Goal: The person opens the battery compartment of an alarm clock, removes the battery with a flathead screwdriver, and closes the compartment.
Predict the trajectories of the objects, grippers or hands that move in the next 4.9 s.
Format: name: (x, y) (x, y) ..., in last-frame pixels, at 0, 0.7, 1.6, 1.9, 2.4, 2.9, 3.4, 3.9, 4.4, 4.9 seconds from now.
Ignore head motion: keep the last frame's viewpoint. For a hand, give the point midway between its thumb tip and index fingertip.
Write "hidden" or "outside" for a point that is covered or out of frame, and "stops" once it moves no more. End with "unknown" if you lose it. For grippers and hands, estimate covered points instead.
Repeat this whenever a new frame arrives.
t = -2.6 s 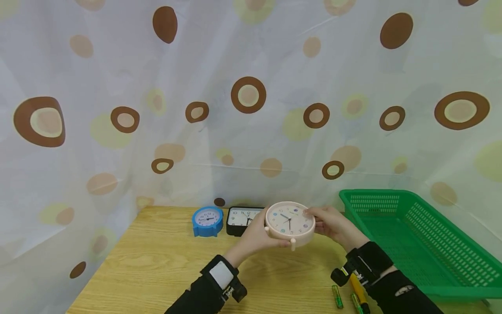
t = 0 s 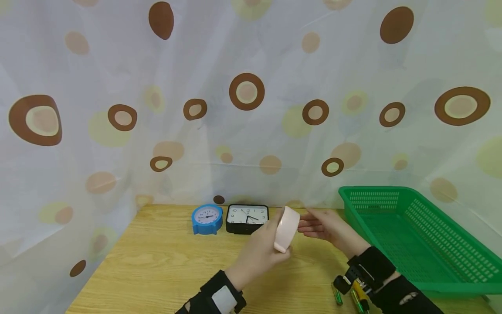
pink round alarm clock: (286, 229) (281, 226) (280, 248) (279, 256) (277, 265) (277, 268) stops
left hand: (291, 225) (286, 219) (278, 249) (279, 260) (272, 261) (274, 268) (271, 265) stops
right hand: (304, 212) (293, 222) (294, 240) (294, 250) (294, 253) (293, 256) (293, 256) (292, 256) (293, 247) (280, 266)

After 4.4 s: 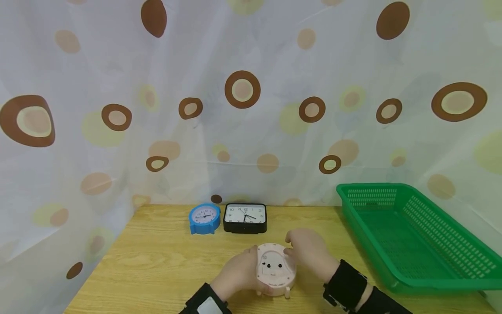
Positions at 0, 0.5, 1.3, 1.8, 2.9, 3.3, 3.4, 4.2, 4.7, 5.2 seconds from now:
pink battery cover: (273, 275) hidden hidden hidden hidden hidden hidden (303, 253) (307, 262) (307, 264)
right hand: (291, 246) (278, 265) (281, 267) (282, 268) (281, 257) (292, 248) (295, 248) (315, 250) (312, 258) (312, 259)

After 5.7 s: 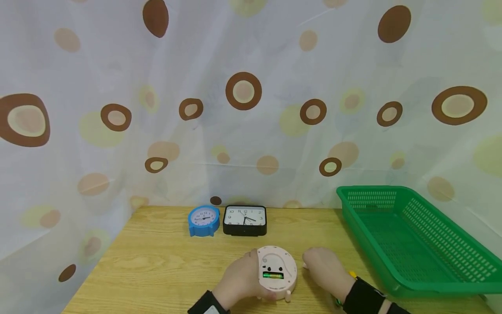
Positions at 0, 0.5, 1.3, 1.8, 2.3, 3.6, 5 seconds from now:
yellow-handled screwdriver: (353, 275) (353, 275) (353, 275) (362, 297) (361, 298) (339, 260) (333, 238)
right hand: (311, 262) (312, 260) (349, 252) (354, 266) (352, 271) (335, 240) (333, 210)

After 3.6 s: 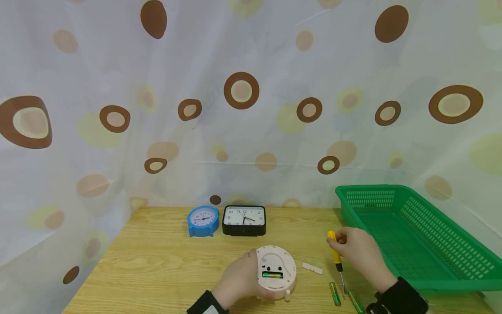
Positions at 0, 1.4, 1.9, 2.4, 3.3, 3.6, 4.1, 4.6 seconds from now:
yellow-handled screwdriver: (336, 256) (329, 234) (331, 234) (332, 239) (319, 246) (315, 248) (299, 251) (293, 254)
right hand: (334, 238) (331, 209) (334, 206) (348, 211) (334, 225) (330, 227) (314, 228) (303, 231)

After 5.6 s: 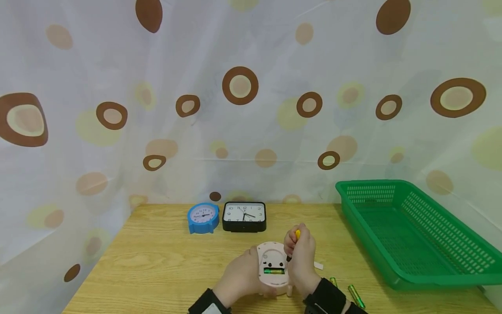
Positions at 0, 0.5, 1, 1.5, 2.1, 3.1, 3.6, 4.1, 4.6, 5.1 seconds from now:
yellow-handled screwdriver: (292, 249) (294, 250) (297, 248) (290, 244) (278, 248) (286, 246) (293, 247) (289, 250) (291, 251) (294, 249)
right hand: (303, 228) (305, 227) (311, 225) (303, 220) (291, 223) (299, 222) (303, 225) (298, 227) (300, 230) (306, 226)

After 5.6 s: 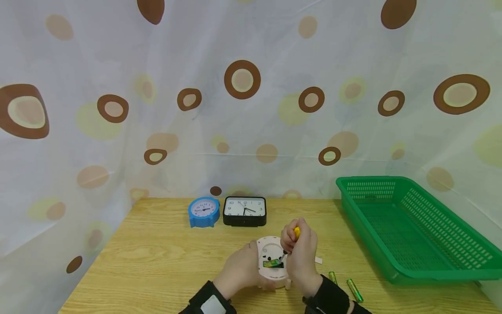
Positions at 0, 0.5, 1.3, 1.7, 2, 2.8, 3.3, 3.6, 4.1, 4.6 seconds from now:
yellow-handled screwdriver: (289, 245) (285, 248) (295, 233) (306, 221) (315, 226) (339, 251) (345, 264) (352, 272) (353, 278) (354, 280)
right hand: (302, 224) (296, 225) (296, 217) (300, 210) (313, 208) (332, 230) (339, 244) (345, 251) stops

